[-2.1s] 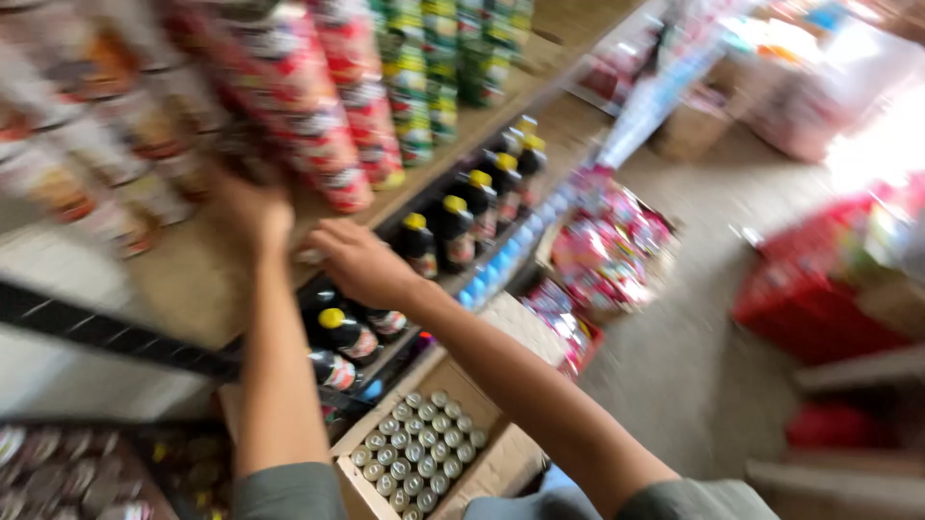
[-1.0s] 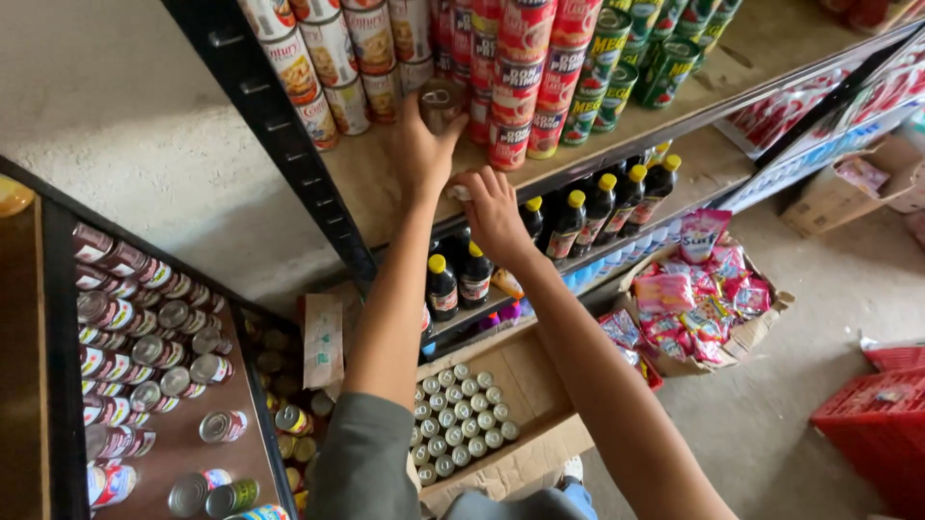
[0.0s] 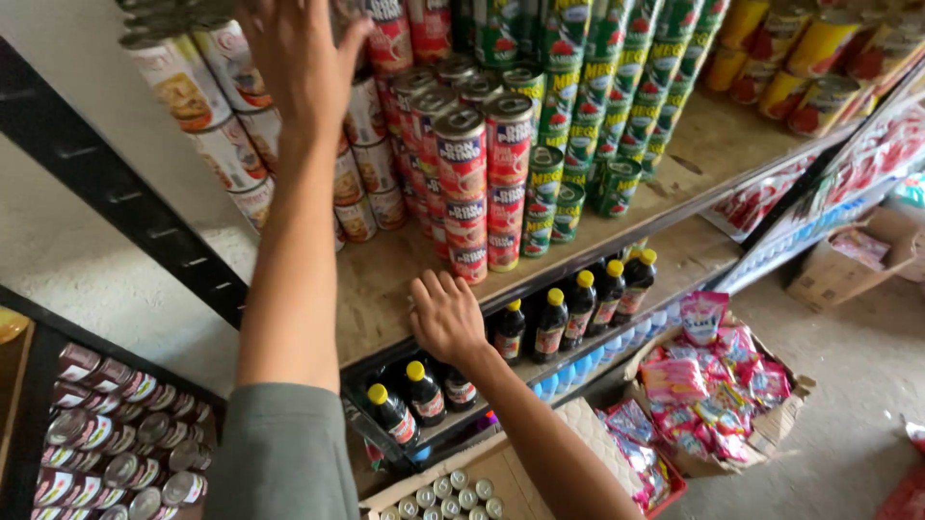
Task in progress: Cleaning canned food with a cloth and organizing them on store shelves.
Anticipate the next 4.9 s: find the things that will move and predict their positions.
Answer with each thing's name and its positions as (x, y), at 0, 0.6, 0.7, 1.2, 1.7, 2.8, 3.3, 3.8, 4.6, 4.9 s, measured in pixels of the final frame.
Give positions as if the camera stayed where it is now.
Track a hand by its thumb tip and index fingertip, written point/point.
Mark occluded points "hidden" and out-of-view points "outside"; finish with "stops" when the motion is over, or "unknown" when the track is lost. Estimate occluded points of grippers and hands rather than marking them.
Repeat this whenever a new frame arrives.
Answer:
white-labelled tuna can: (348, 133) (318, 73) (318, 73) hidden hidden hidden hidden hidden hidden hidden
white-labelled tuna can: (483, 490) (483, 490) (483, 490) (483, 490) (483, 490) (483, 490) (483, 490) (472, 487) (561, 506) outside
small white cloth: (412, 300) (546, 373) (572, 388) (733, 476) (697, 475) (536, 491) (530, 488) (534, 502) (593, 486) outside
right hand: (411, 312)/(418, 300) (430, 321)/(435, 308) (441, 322)/(446, 307) (712, 479)/(742, 487) (688, 484)/(708, 470) (538, 495)/(541, 485) (536, 494)/(538, 487) (540, 507)/(541, 499) (594, 486)/(585, 475) outside

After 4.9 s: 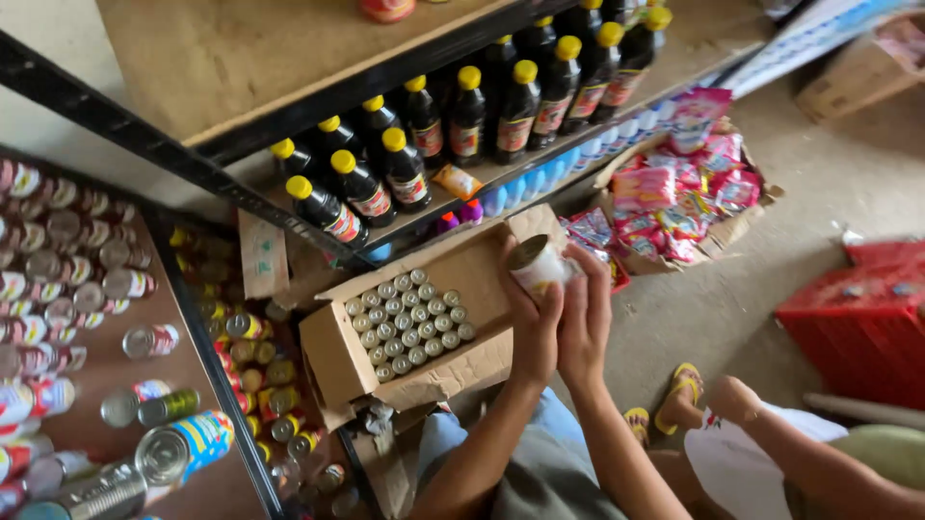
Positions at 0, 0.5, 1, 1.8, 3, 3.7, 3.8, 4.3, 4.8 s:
white-labelled tuna can: (539, 269) (646, 292) (734, 305) (738, 238) (736, 239) (738, 273) (725, 256) (634, 221) (494, 231)
small white cloth: (572, 270) hidden hidden hidden (777, 298) (854, 266) (817, 266) (651, 266) (511, 265)
left hand: (542, 270)/(517, 237) (695, 287)/(691, 249) (828, 292)/(786, 257) (782, 224)/(797, 206) (807, 213)/(804, 204) (801, 252)/(805, 261) (787, 235)/(790, 240) (657, 186)/(679, 185) (488, 205)/(484, 184)
right hand: (582, 285)/(570, 251) (671, 392)/(730, 296) (720, 406)/(800, 328) (784, 317)/(853, 227) (717, 367)/(770, 295) (773, 344)/(817, 267) (748, 339)/(791, 264) (658, 320)/(660, 233) (527, 339)/(500, 265)

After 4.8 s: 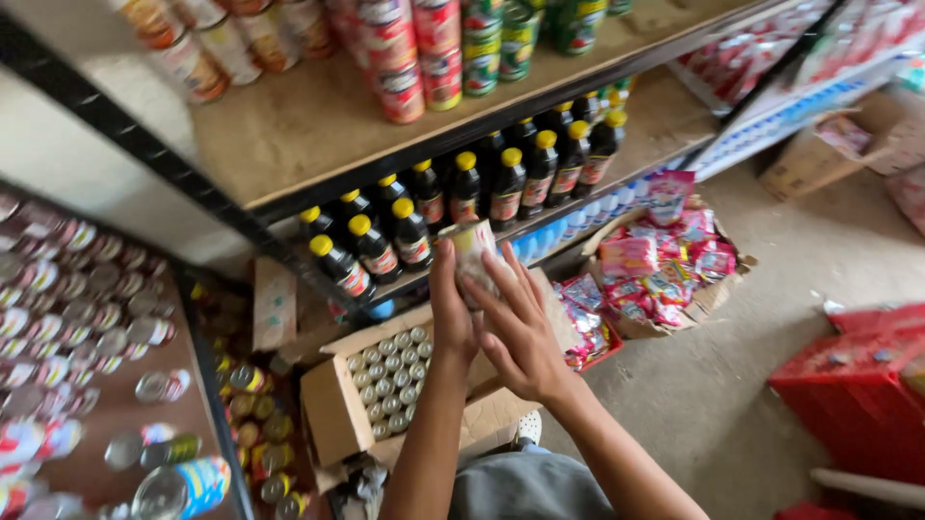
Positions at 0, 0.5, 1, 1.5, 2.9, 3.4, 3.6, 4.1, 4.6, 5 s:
white-labelled tuna can: (473, 257) (413, 278) (375, 268) (371, 254) (597, 259) (679, 301) (674, 310) (638, 297) (603, 279) (633, 300)
small white cloth: (474, 279) (428, 285) (384, 292) (380, 276) hidden (698, 305) (695, 308) (659, 303) (620, 294) (656, 285)
left hand: (460, 230)/(463, 215) (405, 266)/(404, 253) (359, 253)/(368, 238) (353, 244)/(369, 223) (598, 244)/(616, 237) (686, 281)/(696, 276) (680, 280)/(699, 290) (636, 270)/(662, 270) (605, 261)/(608, 260) (630, 274)/(658, 284)
right hand: (484, 340)/(466, 278) (428, 336)/(410, 275) (399, 346)/(376, 290) (393, 335)/(368, 277) (574, 349)/(592, 279) (648, 367)/(682, 300) (648, 370)/(679, 301) (611, 370)/(640, 305) (587, 368)/(602, 299) (616, 359)/(635, 288)

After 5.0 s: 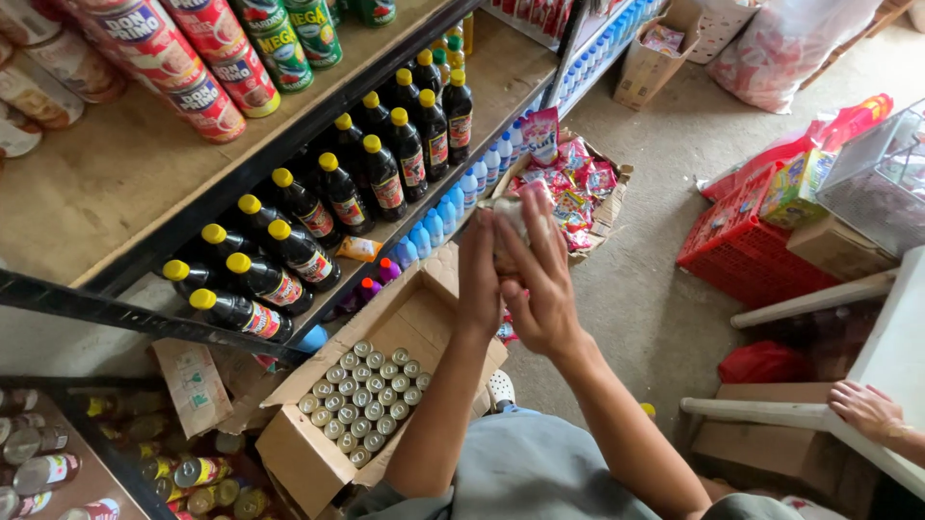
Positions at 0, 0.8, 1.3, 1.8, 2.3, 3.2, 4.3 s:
white-labelled tuna can: (506, 235) (538, 220) (551, 224) (567, 228) (561, 216) (583, 206) (565, 183)
small white cloth: (513, 214) (553, 193) (566, 193) (594, 195) (579, 191) (600, 182) (576, 213)
left hand: (492, 214)/(521, 214) (525, 197)/(541, 195) (536, 191)/(557, 202) (557, 200)/(572, 194) (555, 187)/(571, 183) (579, 180)/(592, 193) (561, 161)/(571, 170)
right hand: (507, 291)/(500, 224) (541, 267)/(535, 200) (545, 260)/(548, 194) (571, 258)/(575, 195) (559, 255)/(558, 196) (591, 244)/(587, 186) (565, 264)/(561, 209)

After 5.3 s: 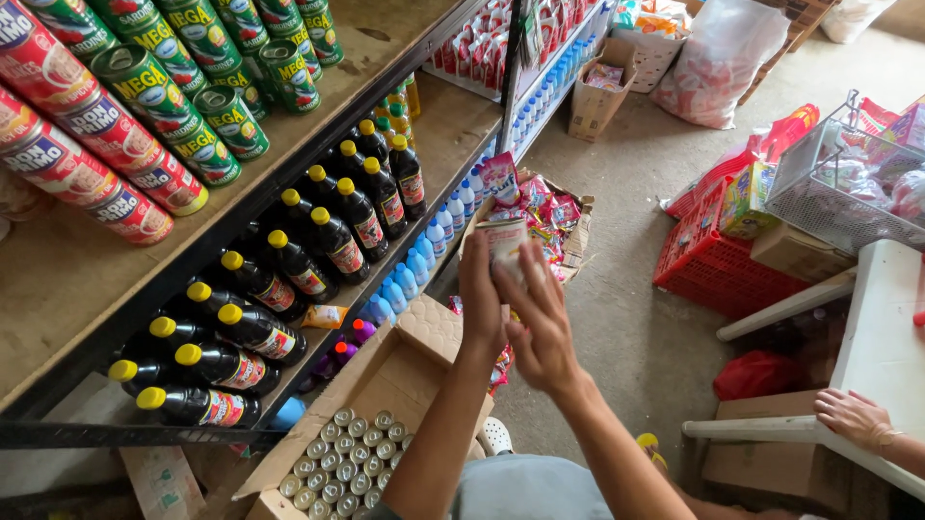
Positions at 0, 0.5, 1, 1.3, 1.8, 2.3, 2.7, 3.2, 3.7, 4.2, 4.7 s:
white-labelled tuna can: (504, 251) (516, 249) (535, 263) (508, 241) (504, 265) (467, 273) (461, 255) (490, 247) (475, 259) (453, 244) (431, 270)
small white cloth: (513, 270) (524, 255) (547, 240) (517, 267) (511, 250) (469, 257) (471, 268) (502, 245) (483, 255) (453, 218) (409, 217)
left hand: (482, 235)/(502, 242) (501, 229)/(517, 231) (513, 243)/(535, 238) (487, 224)/(508, 222) (484, 242)/(506, 250) (456, 248)/(481, 238) (440, 243)/(454, 239) (483, 233)/(487, 229) (458, 232)/(469, 242) (437, 227)/(458, 227) (404, 261)/(413, 242)
right hand: (513, 327)/(500, 270) (518, 307)/(509, 249) (535, 299)/(529, 238) (513, 323)/(502, 267) (508, 310)/(493, 255) (475, 313)/(457, 260) (478, 319)/(458, 268) (503, 301)/(486, 250) (485, 305)/(471, 254) (462, 272)/(441, 225) (439, 240)/(401, 216)

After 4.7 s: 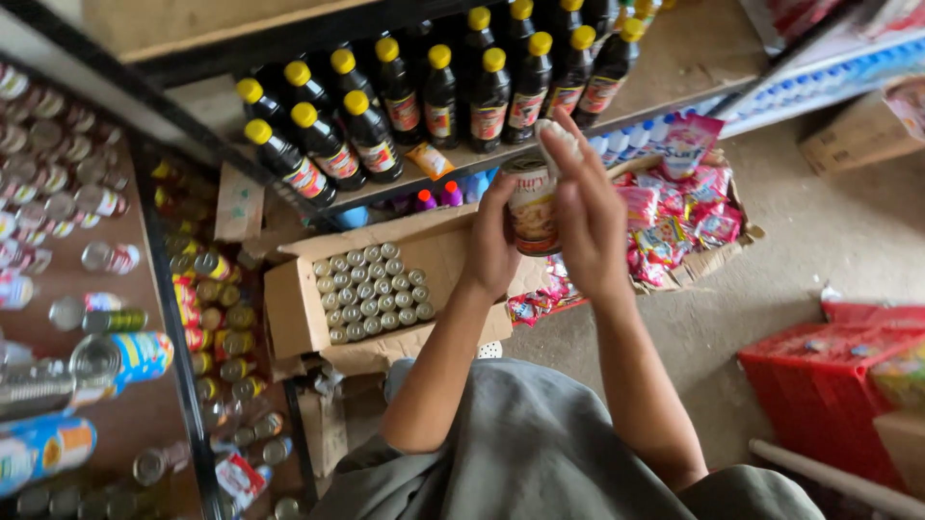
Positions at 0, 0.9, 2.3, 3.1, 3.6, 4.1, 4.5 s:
white-labelled tuna can: (533, 207) (466, 225) (528, 250) (283, 199) (226, 198) stops
small white cloth: (558, 140) (460, 227) (521, 282) (239, 192) (148, 171) (182, 183) (209, 190)
left hand: (516, 177)/(540, 164) (478, 250)/(463, 195) (516, 262)/(543, 225) (319, 206)/(271, 168) (265, 209)/(197, 170) (262, 206)/(202, 170) (257, 198)/(200, 164)
right hand: (567, 190)/(550, 133) (464, 200)/(444, 192) (516, 262)/(499, 255) (255, 179)/(245, 192) (144, 163)/(132, 165) (210, 171)/(170, 172) (213, 183)/(199, 181)

